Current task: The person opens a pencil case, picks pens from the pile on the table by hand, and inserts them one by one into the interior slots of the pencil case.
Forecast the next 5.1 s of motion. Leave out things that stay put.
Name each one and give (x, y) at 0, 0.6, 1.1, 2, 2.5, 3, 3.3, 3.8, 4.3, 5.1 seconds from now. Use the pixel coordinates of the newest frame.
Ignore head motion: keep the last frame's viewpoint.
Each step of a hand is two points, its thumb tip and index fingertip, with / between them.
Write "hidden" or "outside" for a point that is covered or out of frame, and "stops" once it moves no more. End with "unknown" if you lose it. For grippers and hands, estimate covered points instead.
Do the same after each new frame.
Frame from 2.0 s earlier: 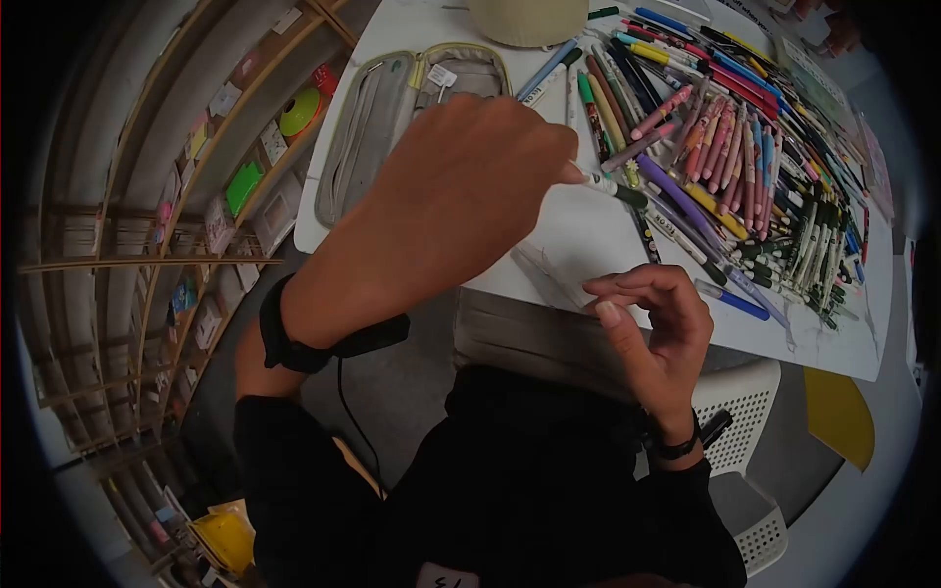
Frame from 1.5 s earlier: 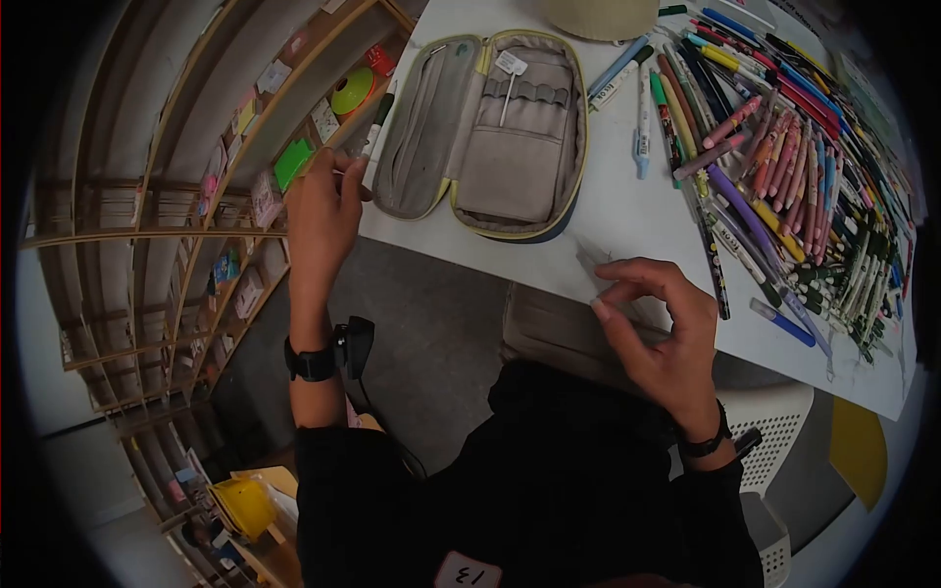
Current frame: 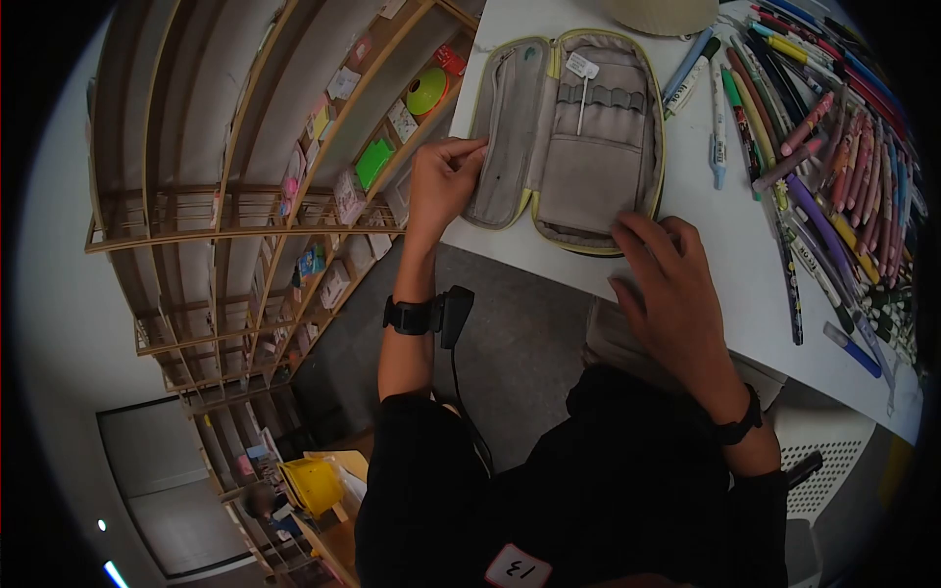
white pen with dark green grip: hidden hidden hidden (838, 196) (448, 122) (488, 152) (484, 143) hidden hidden hidden
left hand: (486, 155)/(484, 145) (484, 111)/(486, 103) (480, 96)/(454, 76) (642, 203)/(636, 146) (454, 129)/(459, 137) (493, 128)/(496, 130) (493, 125)/(490, 115) (505, 114)/(494, 116) (498, 116)/(493, 118) (483, 117)/(467, 99)

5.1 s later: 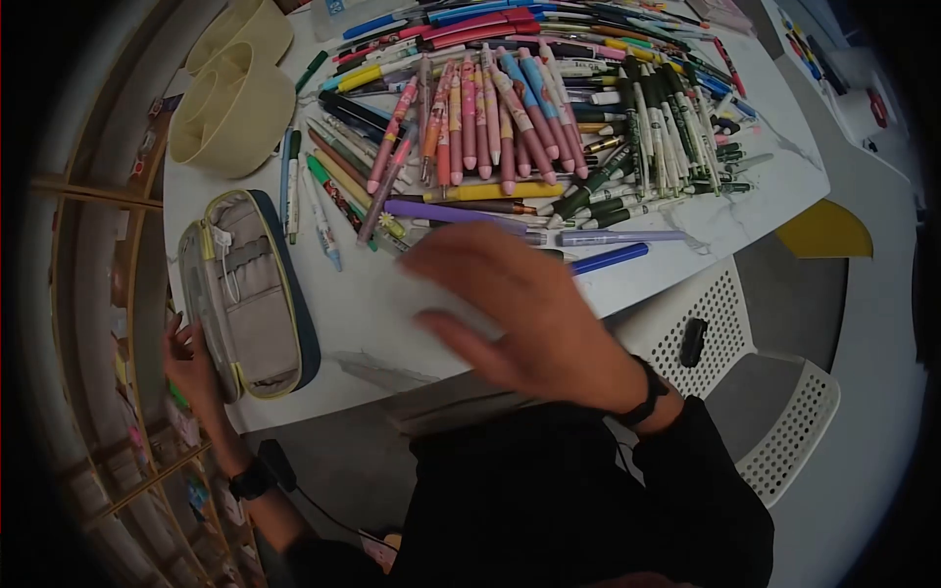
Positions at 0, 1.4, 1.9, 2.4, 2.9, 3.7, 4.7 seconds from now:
white pen with dark green grip: hidden outside (175, 336) (196, 316) (203, 313) hidden hidden
left hand: (192, 324)/(178, 314) (167, 387)/(151, 362) (215, 374)/(194, 355) (202, 346)/(195, 338) (207, 311)/(211, 318) (183, 330)/(177, 322) (175, 399)/(175, 382)
right hand: (433, 324)/(413, 266) outside (201, 394)/(182, 364) (316, 384)/(293, 369) (323, 368)/(297, 362) (549, 192)/(553, 150) (665, 80)/(661, 87)

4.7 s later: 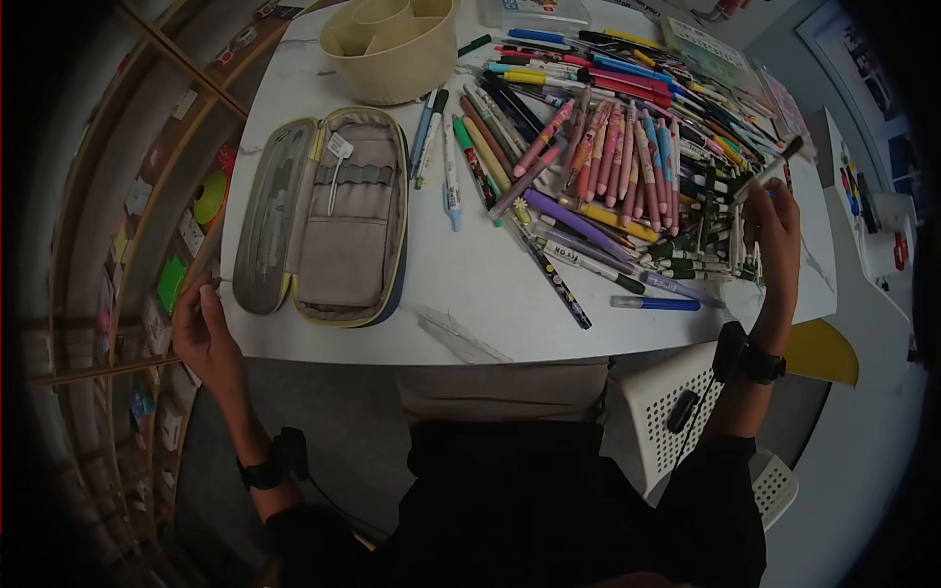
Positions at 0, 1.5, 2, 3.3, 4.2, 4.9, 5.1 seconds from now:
white pen with dark green grip: (769, 171) (268, 215) hidden hidden hidden hidden hidden
dark green patterned pen: hidden hidden hidden hidden hidden (748, 185) (763, 204)
left hand: (204, 289)/(208, 272) (261, 213)/(259, 212) (260, 197)/(269, 201) (260, 193)/(253, 208) (247, 213)/(242, 217) (215, 249)/(206, 233) (242, 258)/(232, 239)
right hand: (754, 186)/(747, 190) (375, 338)/(365, 303) (383, 339)/(373, 307) (383, 342)/(371, 307) (538, 317)/(537, 264) (731, 202)/(735, 218) (738, 202)/(737, 194)

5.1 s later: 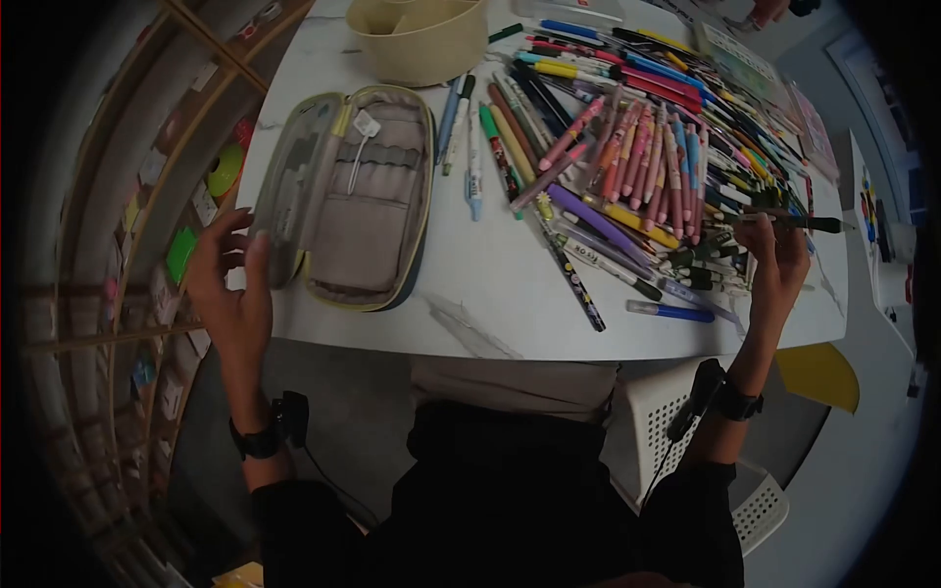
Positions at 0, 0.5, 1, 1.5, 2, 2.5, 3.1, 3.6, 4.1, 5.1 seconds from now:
dark green patterned pen: (787, 222) (394, 267) (327, 218) (335, 216) (341, 184) (349, 171) (349, 191) stops
white pen with dark green grip: hidden hidden hidden hidden hidden hidden hidden (797, 223) (488, 223) (341, 227)
left hand: (255, 235)/(245, 214) (388, 285)/(397, 266) (330, 242)/(321, 231) (345, 229)/(333, 222) (349, 191)/(340, 184) (354, 178)/(342, 165) (280, 262)/(280, 229) (288, 283)/(274, 231) (490, 354)/(478, 314) (339, 267)/(325, 230)
right hand: (763, 217)/(762, 209) (383, 351)/(397, 307) (392, 324)/(401, 289) (406, 308)/(410, 300) (404, 311)/(411, 305) (415, 327)/(411, 303) (754, 246)/(764, 255) (784, 214)/(776, 205) (454, 292)/(479, 283) (428, 326)/(416, 270)

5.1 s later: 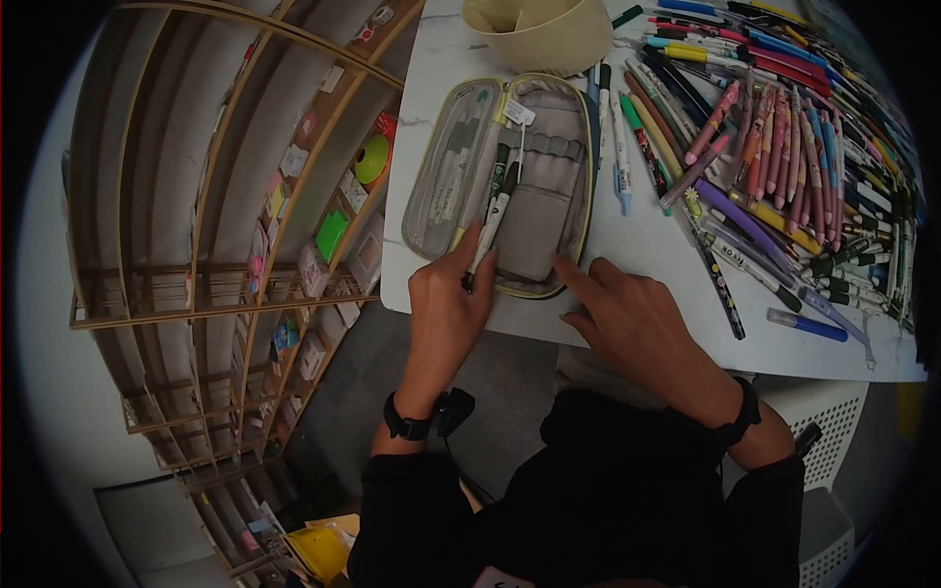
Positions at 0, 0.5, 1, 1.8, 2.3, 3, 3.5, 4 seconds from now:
white pen with dark green grip: (493, 220) (496, 206) (510, 200) (516, 193) stops
white pen with dark green grip: hidden hidden hidden hidden hidden (890, 236) hidden (522, 218)
left hand: (491, 258)/(476, 224) (499, 243)/(484, 212) (514, 258)/(501, 197) (495, 246)/(520, 180) (479, 267)/(477, 207) (455, 297)/(437, 256) (508, 321)/(472, 261) (524, 284)/(487, 226)
right hand: (574, 320)/(565, 264) (580, 314)/(572, 267) (599, 300)/(584, 276) (595, 302)/(585, 286) (897, 267)/(908, 249) (884, 252)/(886, 263) unknown

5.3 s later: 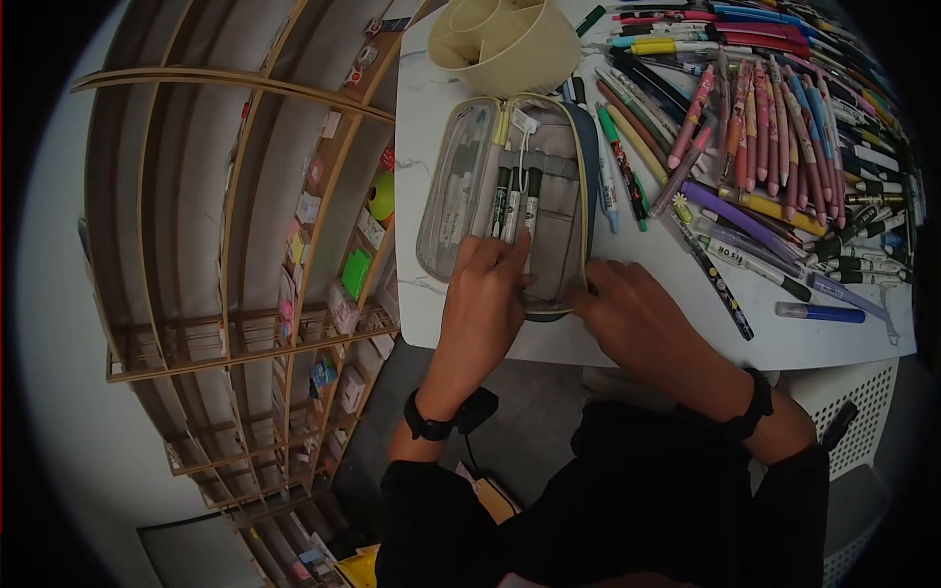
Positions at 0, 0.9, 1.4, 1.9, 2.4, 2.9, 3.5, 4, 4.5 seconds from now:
white pen with dark green grip: hidden hidden hidden hidden hidden hidden (594, 310) (517, 254) (538, 223)
left hand: (508, 284)/(526, 235) (510, 281)/(519, 223) (480, 295)/(463, 254) (470, 312)/(433, 272) (472, 325)/(439, 285) (490, 341)/(447, 299) (595, 374)/(582, 334) (510, 287)/(502, 266) (534, 264)/(525, 246)
right hand: (596, 312)/(591, 305) (870, 234)/(884, 192) unknown

